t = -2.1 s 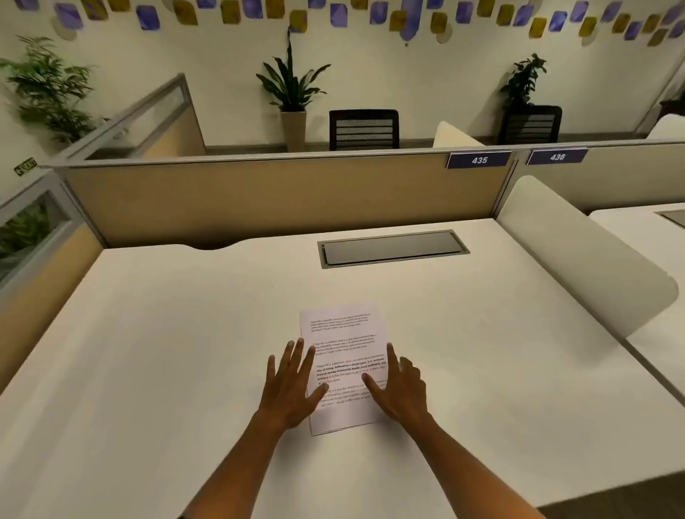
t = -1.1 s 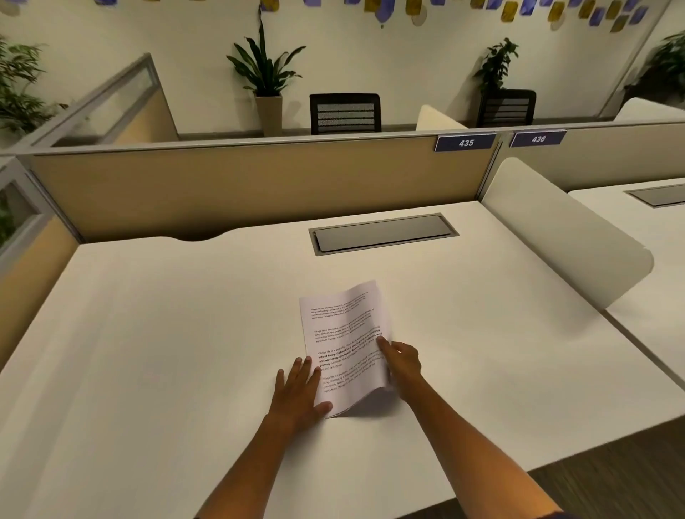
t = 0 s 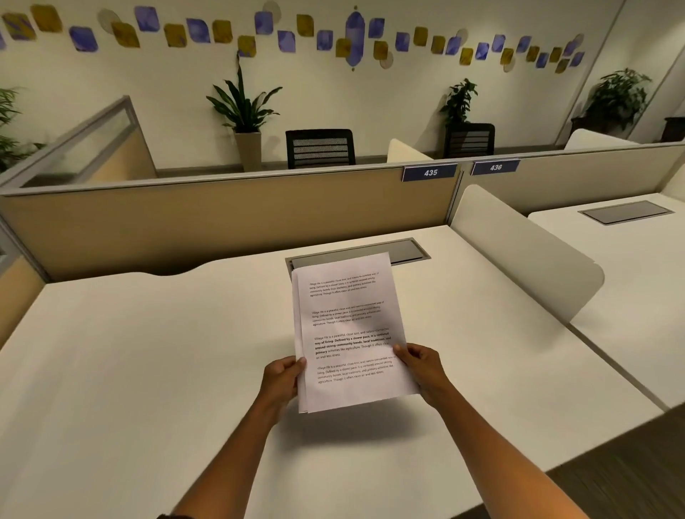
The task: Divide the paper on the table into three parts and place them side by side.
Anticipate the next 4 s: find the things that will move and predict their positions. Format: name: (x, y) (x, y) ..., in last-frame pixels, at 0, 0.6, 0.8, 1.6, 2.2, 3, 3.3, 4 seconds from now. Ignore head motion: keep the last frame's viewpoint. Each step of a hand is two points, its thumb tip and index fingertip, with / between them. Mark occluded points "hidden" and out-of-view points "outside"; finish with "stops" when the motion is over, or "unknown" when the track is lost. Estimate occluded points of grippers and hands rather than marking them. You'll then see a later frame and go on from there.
printed white paper sheet: (351, 332) (404, 312) (420, 314) (439, 325) (434, 329) stops
printed white paper sheet: hidden (335, 324) (336, 324) (314, 339) (303, 323) (335, 352) stops
printed white paper sheet: hidden hidden hidden hidden (255, 324) (191, 363) (191, 368) (202, 386)
left hand: (304, 360)/(311, 362) (325, 347)/(328, 345) (318, 348)/(320, 347) (296, 367)/(294, 367) (270, 352)/(269, 353) (151, 390)/(150, 394) (149, 395)/(149, 402) (158, 403)/(141, 396)
right hand: (393, 349)/(391, 358) (441, 322)/(438, 330) (456, 325)/(456, 332) (444, 324)/(445, 313) (349, 326)/(352, 325) (375, 350)/(374, 347) (366, 355)/(377, 345) (344, 362)/(362, 346)

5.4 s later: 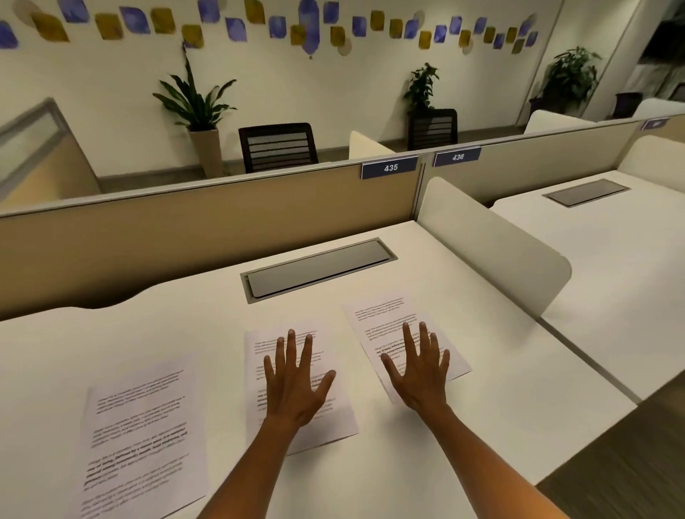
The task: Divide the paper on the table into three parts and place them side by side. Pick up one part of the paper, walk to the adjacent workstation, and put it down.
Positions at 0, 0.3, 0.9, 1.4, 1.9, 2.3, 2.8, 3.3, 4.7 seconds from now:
printed white paper sheet: (401, 340) (401, 340) (404, 336) (398, 336) (406, 352) (478, 353) (652, 406) outside outside
left hand: (330, 372)/(304, 335) (369, 360)/(342, 328) (402, 383)/(380, 351) (387, 378)/(368, 350) (374, 367)/(354, 350) (431, 388)/(428, 391) (577, 409)/(576, 410) outside outside
right hand: (385, 357)/(409, 326) (413, 348)/(436, 321) (430, 352)/(453, 322) (433, 338)/(450, 327) (460, 364)/(461, 365) (533, 406)/(536, 407) outside outside outside

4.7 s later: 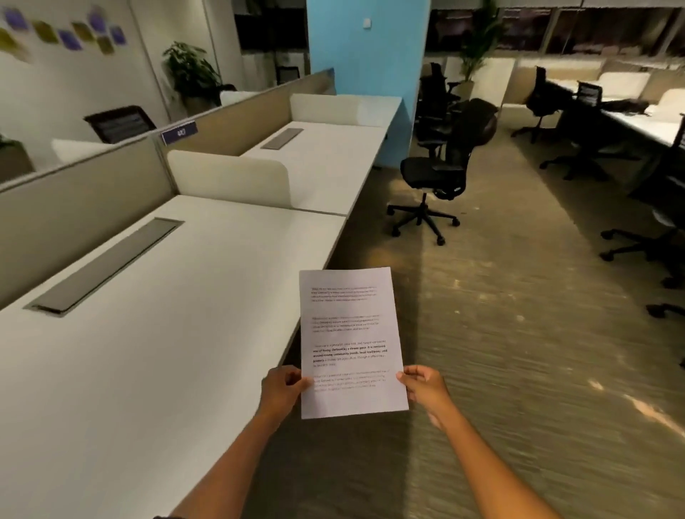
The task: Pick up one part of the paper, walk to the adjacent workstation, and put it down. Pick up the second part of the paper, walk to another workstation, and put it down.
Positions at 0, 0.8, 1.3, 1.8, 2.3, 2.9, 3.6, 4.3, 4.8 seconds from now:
printed white paper sheet: (351, 341) (210, 303) (154, 338) (156, 332) (153, 335) stops
left hand: (313, 377)/(308, 379) (192, 342)/(186, 347) (150, 372)/(138, 373) (156, 358)/(130, 367) (175, 353)/(140, 360) (134, 363)/(73, 400) outside unknown
right hand: (398, 378)/(398, 374) (256, 292)/(254, 291) (197, 307)/(196, 305) (195, 304)/(186, 298) (197, 313)/(182, 308) (144, 338)/(118, 323) outside unknown

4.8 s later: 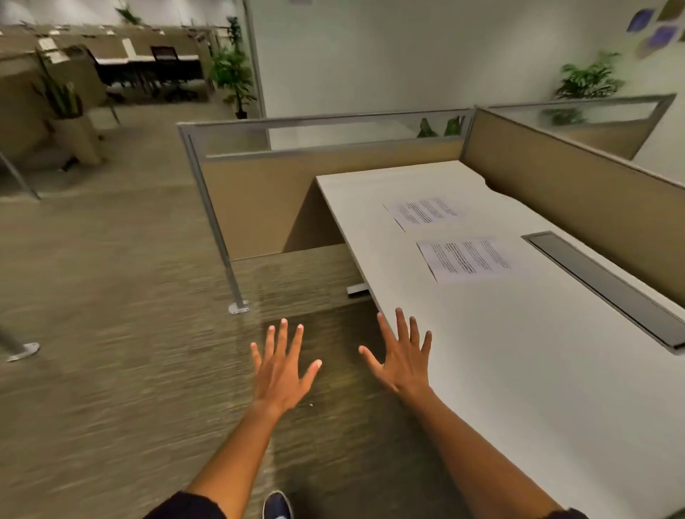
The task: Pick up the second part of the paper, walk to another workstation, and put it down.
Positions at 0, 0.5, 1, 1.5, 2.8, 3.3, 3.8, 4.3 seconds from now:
printed white paper sheet: (467, 258) (467, 258) (467, 258) (467, 258) (460, 276) (462, 335) (397, 503) outside
left hand: (319, 361)/(297, 327) (338, 267)/(332, 244) (382, 241)/(382, 225) (431, 242)/(438, 227) (450, 244)/(464, 240) (452, 289)/(470, 292) (415, 433)/(411, 429) outside
right hand: (363, 345)/(382, 313) (372, 266)/(397, 252) (417, 255)/(443, 249) (454, 254)/(485, 255) (455, 273)/(457, 277) (439, 335)/(436, 342) (345, 508)/(343, 509) outside

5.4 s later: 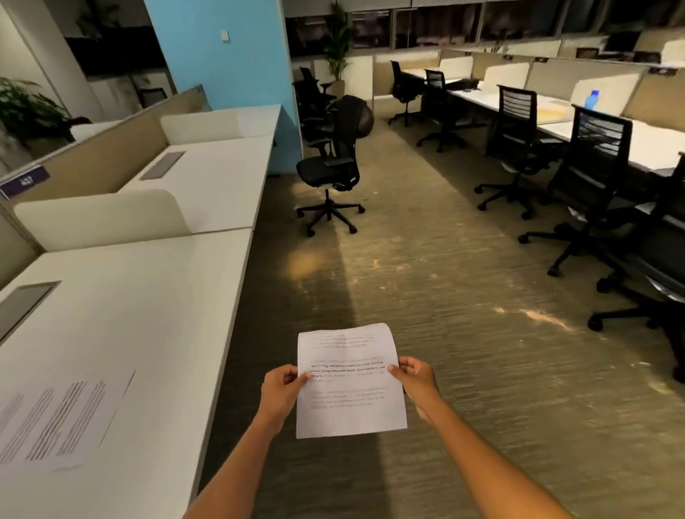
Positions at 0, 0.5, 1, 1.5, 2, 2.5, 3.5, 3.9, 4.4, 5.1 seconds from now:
printed white paper sheet: (349, 379) (344, 290) (315, 222) (308, 181) (292, 157) (256, 153) (218, 164) stops
left hand: (311, 374)/(308, 380) (319, 290)/(317, 293) (296, 221)/(294, 224) (294, 181)/(291, 185) (280, 156)/(277, 161) (245, 156)/(243, 160) (209, 162)/(204, 167) (225, 167)/(210, 168) (225, 169)/(211, 171) (221, 167)/(207, 168)
right hand: (388, 369)/(390, 366) (373, 293)/(375, 290) (339, 225)/(339, 222) (327, 181)/(328, 180) (307, 156)/(307, 155) (270, 148)/(268, 146) (224, 156)/(220, 158) (226, 158)/(220, 158) (226, 163)/(218, 163) (224, 160)/(216, 158)

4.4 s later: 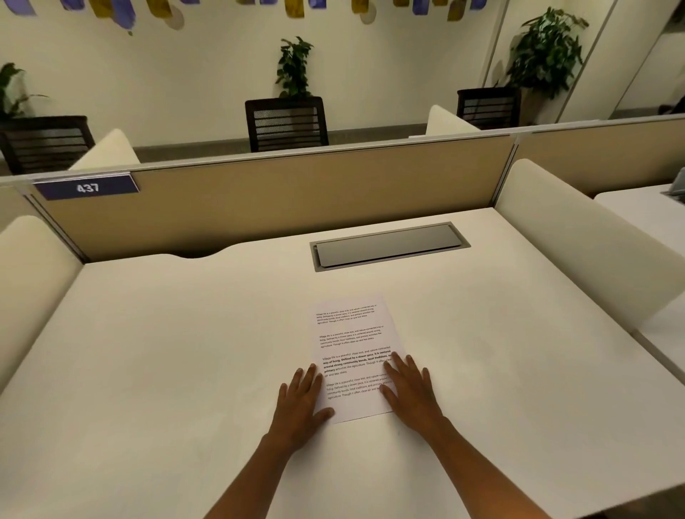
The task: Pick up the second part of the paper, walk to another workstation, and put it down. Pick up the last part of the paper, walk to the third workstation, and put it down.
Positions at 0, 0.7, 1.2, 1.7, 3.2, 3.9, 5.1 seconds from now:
left hand: (331, 405)/(318, 370) (321, 396)/(303, 361) (246, 438)/(216, 405) outside unknown
right hand: (384, 384)/(387, 359) (383, 379)/(387, 351) (307, 400)/(316, 362) outside/(60, 488) unknown

